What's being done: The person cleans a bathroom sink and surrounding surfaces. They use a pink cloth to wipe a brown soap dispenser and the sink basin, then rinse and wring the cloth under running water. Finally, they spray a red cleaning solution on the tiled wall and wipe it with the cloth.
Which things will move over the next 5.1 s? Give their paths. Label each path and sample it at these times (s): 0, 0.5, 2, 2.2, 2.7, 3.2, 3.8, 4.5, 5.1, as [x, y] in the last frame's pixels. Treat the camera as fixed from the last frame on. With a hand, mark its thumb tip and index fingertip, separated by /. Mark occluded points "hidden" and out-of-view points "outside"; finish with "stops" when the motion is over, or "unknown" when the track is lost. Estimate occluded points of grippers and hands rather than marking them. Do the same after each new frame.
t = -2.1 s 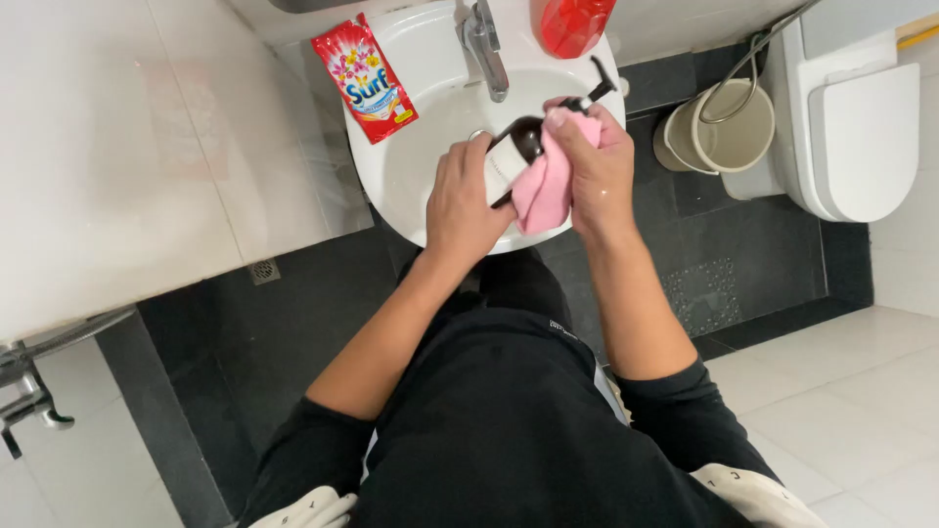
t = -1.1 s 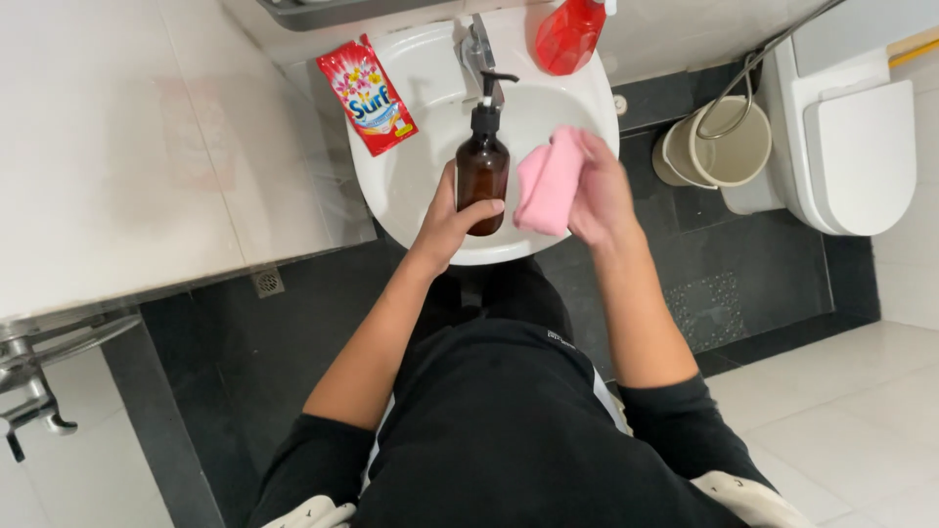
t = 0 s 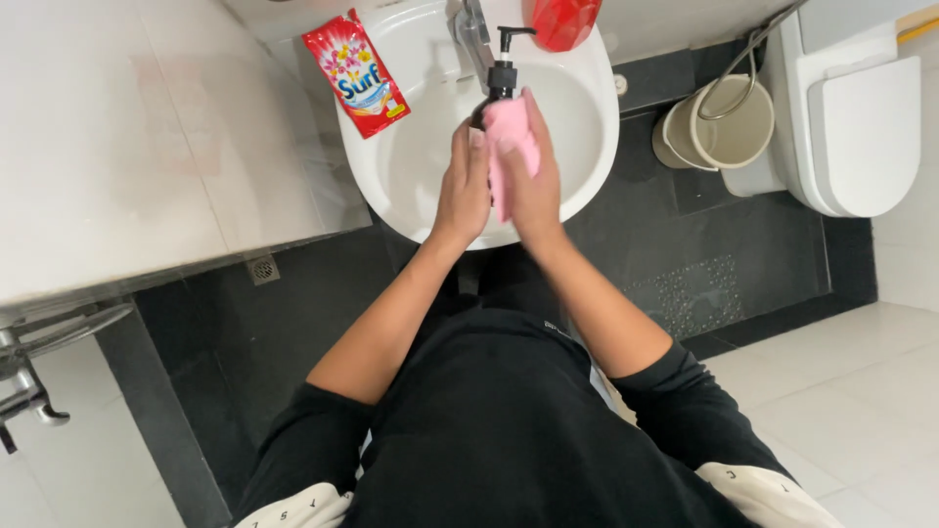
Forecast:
pink cloth: [511, 144] [517, 175] [518, 181] [536, 141] [504, 146] [492, 168] [528, 172] [504, 132] [504, 143]
right hand: [517, 133]/[524, 93] [492, 197]/[499, 153] [541, 139]/[507, 141] [583, 128]/[537, 112] [534, 140]/[538, 123] [539, 147]/[538, 156] [547, 109]/[555, 138] [596, 142]/[591, 134] [549, 151]/[523, 136]

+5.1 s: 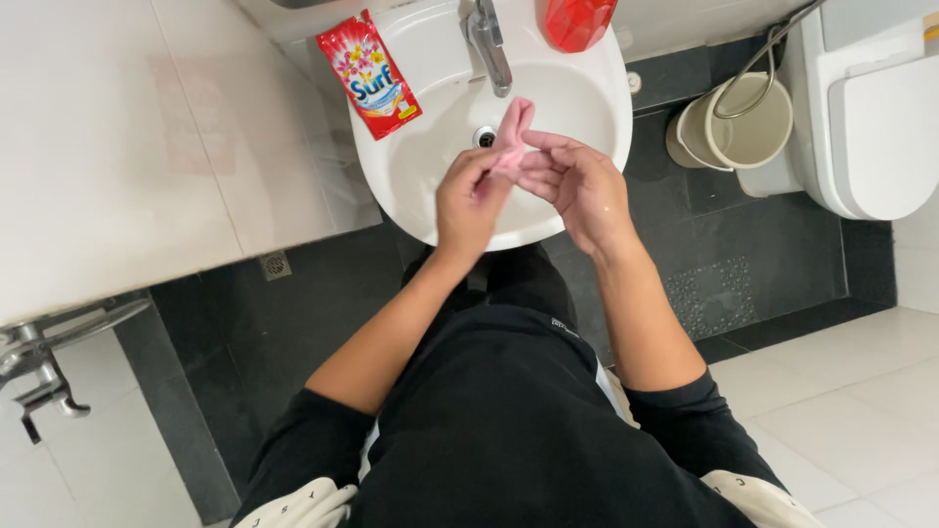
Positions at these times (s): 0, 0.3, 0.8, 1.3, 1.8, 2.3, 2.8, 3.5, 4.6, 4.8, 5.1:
pink cloth: [512, 141] [487, 182] [518, 181] [518, 187] [512, 211] [536, 211] [505, 171] [509, 175] [499, 188] [502, 187] [507, 187]
left hand: [510, 176]/[503, 151] [455, 141]/[464, 125] [465, 178]/[470, 165] [482, 178]/[475, 162] [505, 210]/[517, 198] [510, 201]/[523, 189] [492, 190]/[489, 187] [504, 183]/[494, 187] [491, 167]/[498, 205] [498, 180]/[497, 202] [524, 186]/[512, 178]
right hand: [557, 149]/[531, 133] [537, 165]/[510, 151] [569, 172]/[579, 179] [553, 178]/[556, 160] [538, 204]/[544, 206] [528, 176]/[503, 175] [512, 174]/[526, 167] [523, 181]/[510, 163] [497, 166]/[511, 172] [496, 200]/[491, 172] [514, 150]/[462, 149]

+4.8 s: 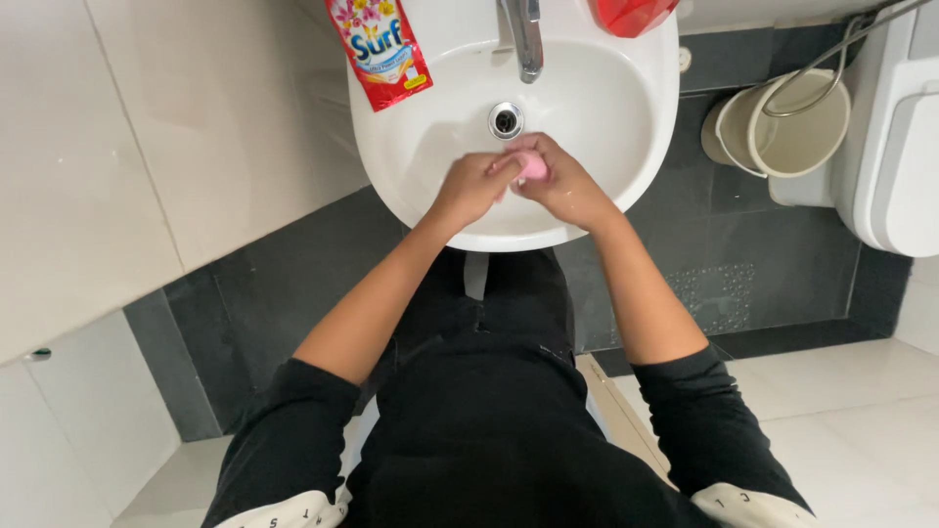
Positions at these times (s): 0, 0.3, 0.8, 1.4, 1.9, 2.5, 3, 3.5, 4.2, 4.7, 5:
pink cloth: [527, 164] [533, 169] [556, 146] [538, 125] [584, 129] outside outside outside [575, 142] [597, 135] [586, 137]
brown pump bottle with white label: hidden hidden hidden hidden hidden outside outside [525, 45] [558, 163] [534, 154] [532, 139]
left hand: [524, 156]/[518, 180] [552, 170]/[540, 157] [522, 151]/[488, 103] [553, 113]/[542, 73] unknown
right hand: [518, 180]/[516, 145] [550, 132]/[489, 118] [561, 113]/[558, 129] [562, 86]/[550, 98] [607, 120]/[592, 115] outside outside outside [595, 135]/[586, 121] [621, 135]/[600, 112] [565, 160]/[585, 108]

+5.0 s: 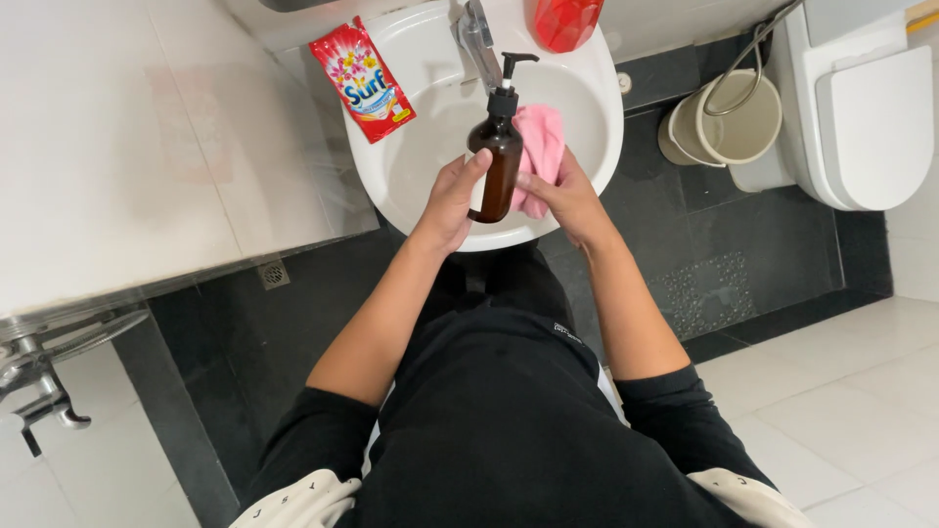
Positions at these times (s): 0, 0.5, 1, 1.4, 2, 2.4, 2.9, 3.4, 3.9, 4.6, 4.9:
pink cloth: [538, 154] [557, 142] [544, 145] [558, 140] [572, 149] [543, 133] [547, 168] [525, 140] [550, 146] [501, 144] [516, 182]
brown pump bottle with white label: [493, 164] [463, 149] [535, 174] [530, 161] [542, 171] [523, 158] [522, 135] [506, 110] [511, 157] [472, 145] [485, 155]
left hand: [480, 151]/[503, 155] [467, 137]/[475, 131] [540, 186]/[516, 146] [518, 175]/[531, 162] [537, 192]/[536, 178] [502, 148]/[519, 157] [478, 131]/[510, 127] [497, 138]/[479, 124] [470, 145]/[520, 155] [438, 118]/[460, 120] [502, 144]/[484, 116]
right hand: [524, 175]/[533, 132] [582, 145]/[556, 127] [543, 126]/[525, 119] [569, 104]/[537, 105] [565, 105]/[533, 111] [518, 130]/[526, 100] [528, 168]/[543, 124] [490, 156]/[545, 103] [542, 91]/[506, 98] [515, 113]/[478, 109] [495, 107]/[466, 122]

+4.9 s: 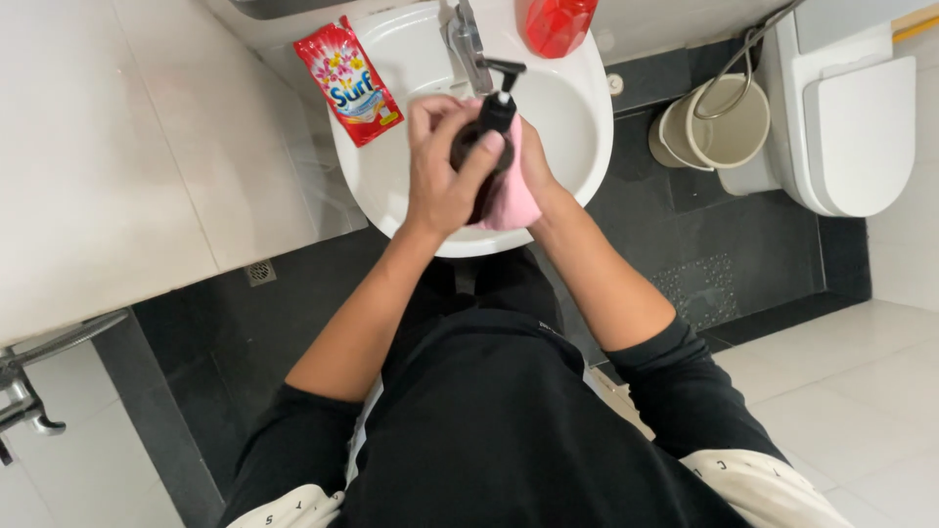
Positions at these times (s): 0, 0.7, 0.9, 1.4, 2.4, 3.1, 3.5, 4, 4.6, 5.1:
pink cloth: [512, 183] [498, 163] [512, 189] [531, 202] [552, 140] outside outside outside [423, 134] [351, 182]
brown pump bottle with white label: [481, 155] [470, 138] [484, 142] [500, 158] [491, 75] outside outside outside stops
red Surf detergent sachet: [348, 82] [348, 82] [348, 82] [348, 82] [348, 82] [348, 82] [348, 82] [348, 82] [348, 82] [335, 53]
left hand: [499, 145]/[481, 116] [489, 123]/[458, 103] [505, 125]/[478, 99] [506, 127]/[505, 101] [501, 53]/[479, 12] outside outside outside [436, 148]/[420, 119] [368, 181]/[341, 155]
right hand: [491, 107]/[462, 122] [513, 104]/[470, 103] [496, 90]/[443, 101] [508, 111]/[479, 121] [538, 135]/[550, 59] outside outside outside [435, 66]/[426, 77] [357, 79]/[372, 28]

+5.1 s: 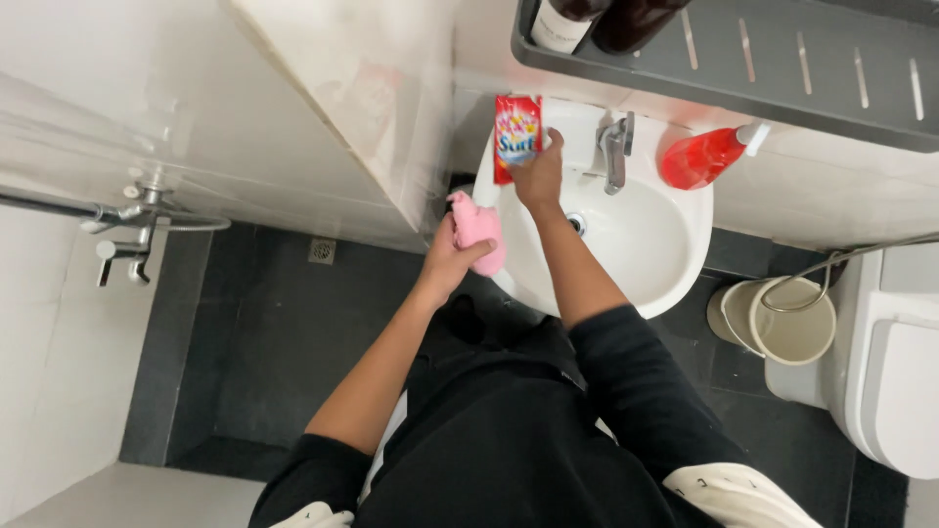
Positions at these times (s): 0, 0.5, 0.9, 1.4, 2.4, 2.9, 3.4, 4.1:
pink cloth: [475, 233] [552, 191] [559, 97] [563, 88] [541, 112] [527, 165] [591, 292] [552, 273]
brown pump bottle with white label: [566, 18] [566, 18] outside outside [605, 18] stops
brown pump bottle with white label: [634, 21] [634, 21] [659, 3] [700, 28] [681, 38] stops
red Surf detergent sachet: [516, 138] [764, 154] outside outside stops
left hand: [490, 240]/[477, 210] [566, 138]/[545, 85] [607, 62]/outside [606, 43]/outside [593, 82]/outside [561, 114]/[518, 54] [591, 268]/[586, 212] [547, 265]/[559, 248]
right hand: [512, 159]/[545, 130] [755, 212]/[820, 154] outside outside outside outside [602, 288]/[602, 271] [711, 212]/[748, 192]

